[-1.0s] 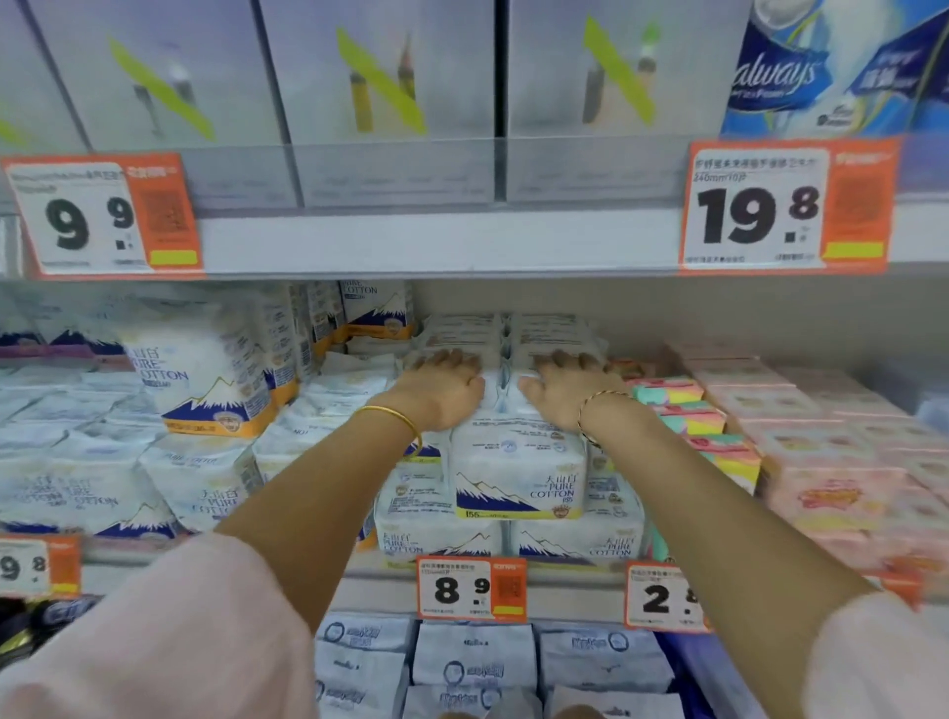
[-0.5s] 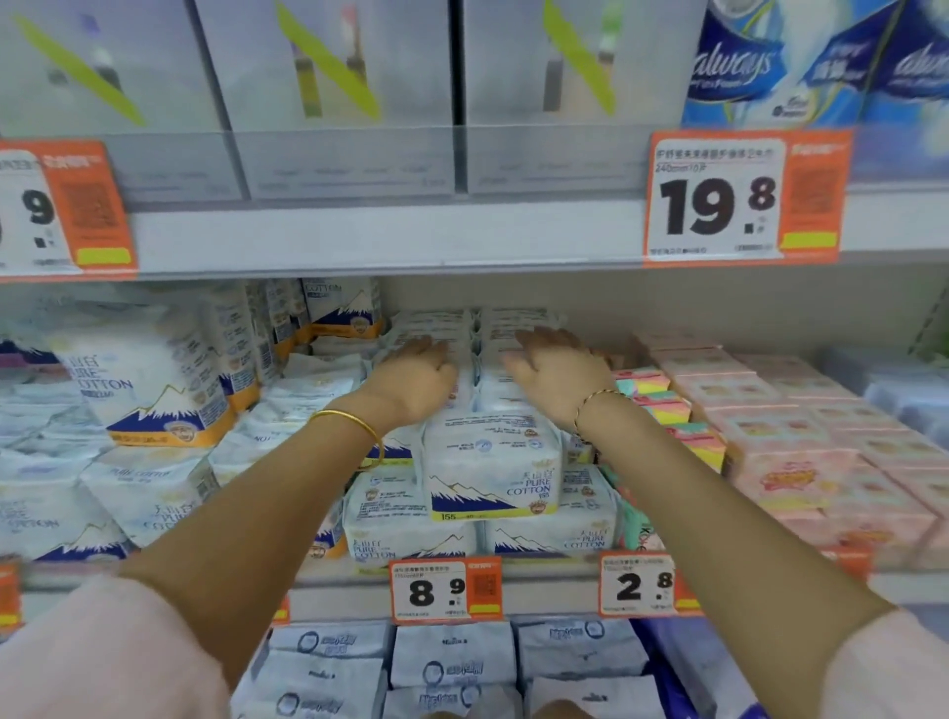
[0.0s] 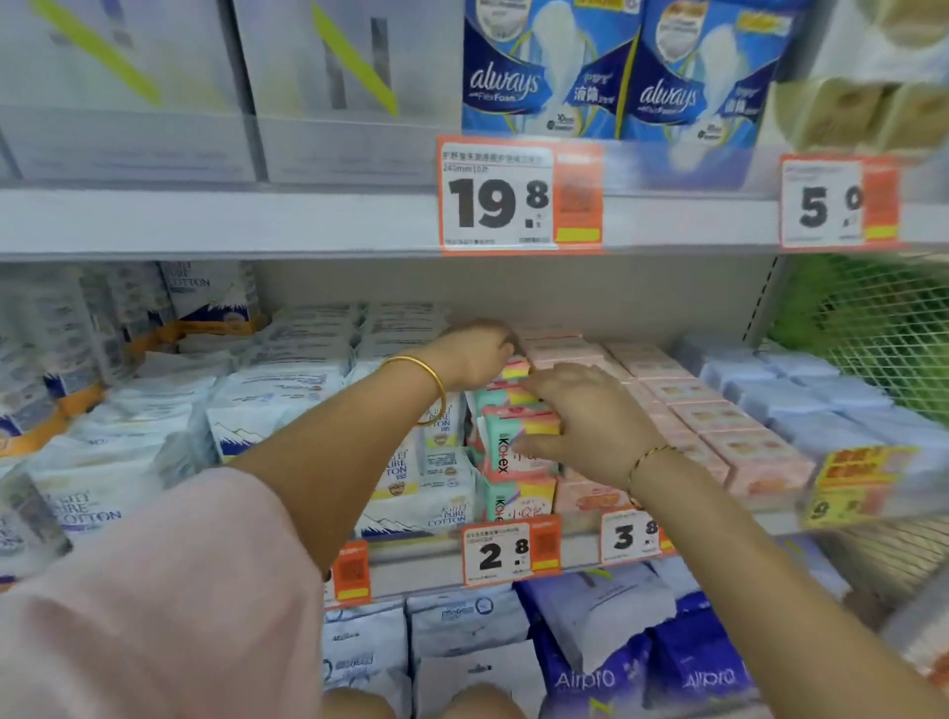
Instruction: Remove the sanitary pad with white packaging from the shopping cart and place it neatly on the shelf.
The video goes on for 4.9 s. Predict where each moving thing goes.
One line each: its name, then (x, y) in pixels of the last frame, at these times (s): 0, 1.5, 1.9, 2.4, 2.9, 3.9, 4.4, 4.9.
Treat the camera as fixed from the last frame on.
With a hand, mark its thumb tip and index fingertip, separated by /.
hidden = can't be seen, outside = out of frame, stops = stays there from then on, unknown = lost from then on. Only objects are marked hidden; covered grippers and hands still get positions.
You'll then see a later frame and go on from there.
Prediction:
left hand: (507, 344)/(504, 347) (573, 349)/(567, 330) (584, 343)/(577, 323) (602, 362)/(587, 336) (657, 352)/(643, 316) (722, 404)/(689, 376) (719, 401)/(681, 373) (753, 430)/(722, 396)
right hand: (509, 438)/(513, 383) (607, 296)/(573, 332) (646, 306)/(597, 337) (650, 353)/(605, 383) (711, 355)/(680, 366) (646, 350)/(641, 348) (647, 352)/(637, 345) (766, 390)/(735, 375)

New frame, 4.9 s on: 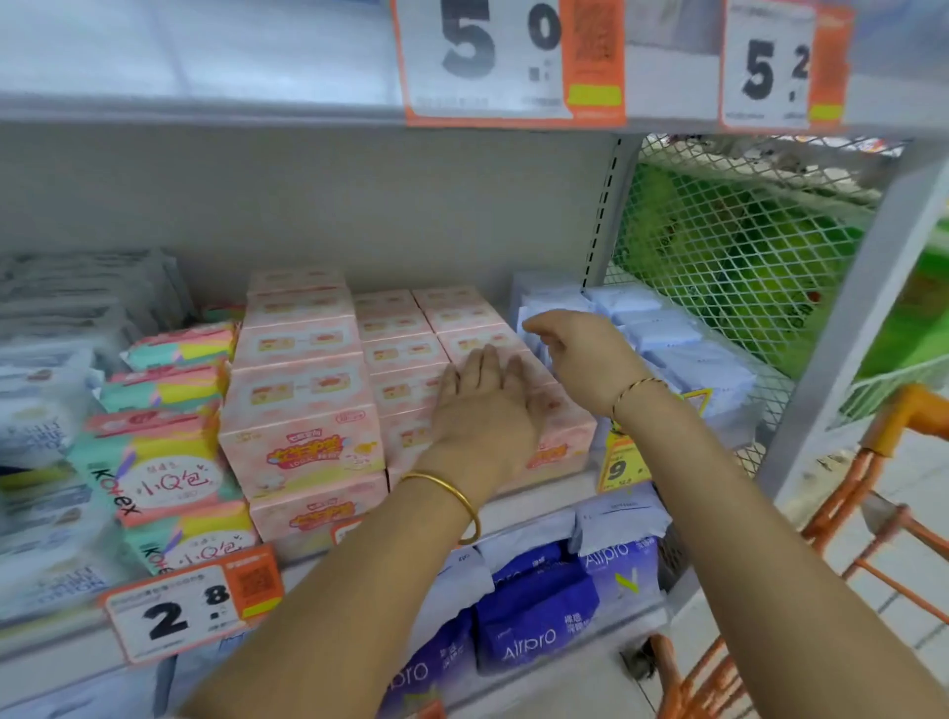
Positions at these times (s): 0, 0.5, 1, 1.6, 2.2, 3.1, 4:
left hand: (539, 391)/(517, 350) (535, 412)/(516, 365) (618, 375)/(600, 339) (607, 327)/(619, 319) (576, 290)/(577, 278) (562, 299)/(554, 285) (628, 366)/(619, 350)
right hand: (551, 341)/(525, 323) (610, 411)/(581, 364) (745, 371)/(709, 327) (654, 337)/(650, 337) (594, 308)/(597, 291) (660, 322)/(656, 310) (701, 347)/(696, 343)

